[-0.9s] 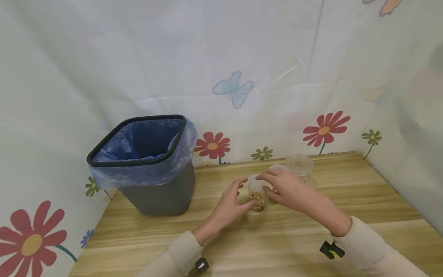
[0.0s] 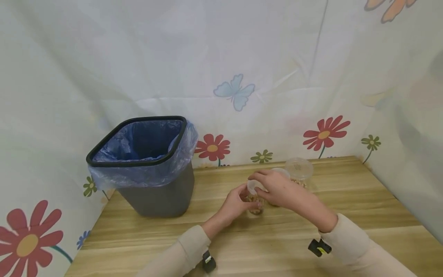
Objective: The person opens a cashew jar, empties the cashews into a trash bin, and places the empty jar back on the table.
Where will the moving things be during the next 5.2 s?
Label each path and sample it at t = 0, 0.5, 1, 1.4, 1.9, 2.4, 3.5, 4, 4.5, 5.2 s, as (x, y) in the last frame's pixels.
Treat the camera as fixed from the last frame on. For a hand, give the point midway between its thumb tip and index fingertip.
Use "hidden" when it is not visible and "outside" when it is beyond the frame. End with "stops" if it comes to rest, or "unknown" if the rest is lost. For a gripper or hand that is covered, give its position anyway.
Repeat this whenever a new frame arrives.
small clear cashew jar: (255, 202) (252, 201) (246, 198) stops
small translucent jar lid: (254, 186) (251, 184) (244, 182) stops
left hand: (254, 191) (252, 192) (246, 189) (245, 196) (245, 199) stops
right hand: (247, 183) (242, 182) (236, 183) (234, 183) (233, 187) (235, 189) (234, 185) (235, 186) (233, 183) (235, 188)

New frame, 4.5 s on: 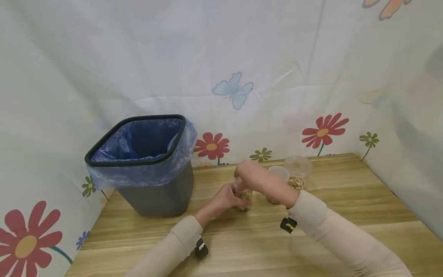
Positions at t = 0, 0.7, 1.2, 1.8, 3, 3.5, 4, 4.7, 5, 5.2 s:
right hand: (232, 182) (234, 186) (230, 185) (233, 183) (233, 189) (232, 183) (234, 185) (232, 185) (233, 188) (232, 191)

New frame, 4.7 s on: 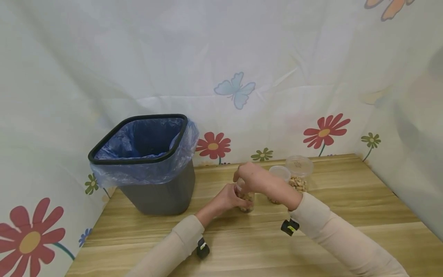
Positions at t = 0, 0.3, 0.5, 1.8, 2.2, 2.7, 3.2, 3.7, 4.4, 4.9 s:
small clear cashew jar: (246, 199) (246, 199) (244, 200) (241, 200) (240, 200) (238, 198) (231, 197) stops
small translucent jar lid: (241, 183) (241, 184) (240, 186) (238, 184) (240, 181) (248, 179) (254, 191) (254, 203) (252, 205) (251, 206)
left hand: (245, 198) (245, 199) (244, 200) (243, 201) (244, 200) (240, 198) (235, 196) stops
right hand: (233, 184) (234, 187) (233, 190) (230, 186) (231, 183) (239, 182) (246, 192) (247, 201) stops

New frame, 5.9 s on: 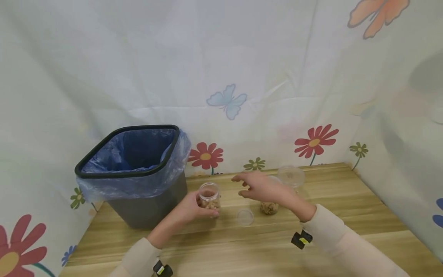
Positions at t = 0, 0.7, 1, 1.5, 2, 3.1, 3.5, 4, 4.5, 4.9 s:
small clear cashew jar: (209, 199) (191, 200) (179, 199) (159, 193) (142, 189) (124, 138) (126, 137) (133, 138) (139, 136) (153, 134)
gray trash bin with blue liner: (137, 177) (137, 177) (137, 177) (137, 177) (136, 177) (142, 179) (143, 179) (145, 179) (165, 176) (170, 175)
left hand: (215, 202) (198, 201) (185, 198) (169, 191) (154, 186) (135, 142) (139, 140) (142, 139) (146, 139) (157, 142)
right hand: (230, 186) (199, 157) (186, 151) (170, 151) (170, 154) (175, 145) (177, 150) (176, 146) (198, 146) (202, 145)

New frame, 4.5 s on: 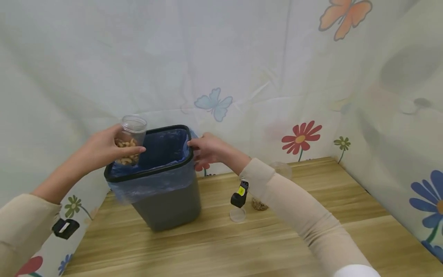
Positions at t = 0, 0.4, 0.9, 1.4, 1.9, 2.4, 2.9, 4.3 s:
small clear cashew jar: (130, 141) (143, 138) (149, 138) (152, 133) (158, 136) (155, 137) (148, 131) (158, 132)
left hand: (137, 143) (147, 145) (153, 142) (153, 140) (157, 141) (152, 139) (142, 133) (151, 133)

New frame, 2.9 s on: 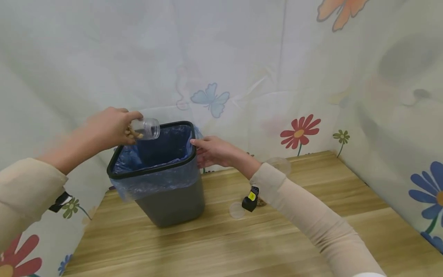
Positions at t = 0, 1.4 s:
small clear cashew jar: (143, 129) (154, 131)
left hand: (137, 131) (146, 132)

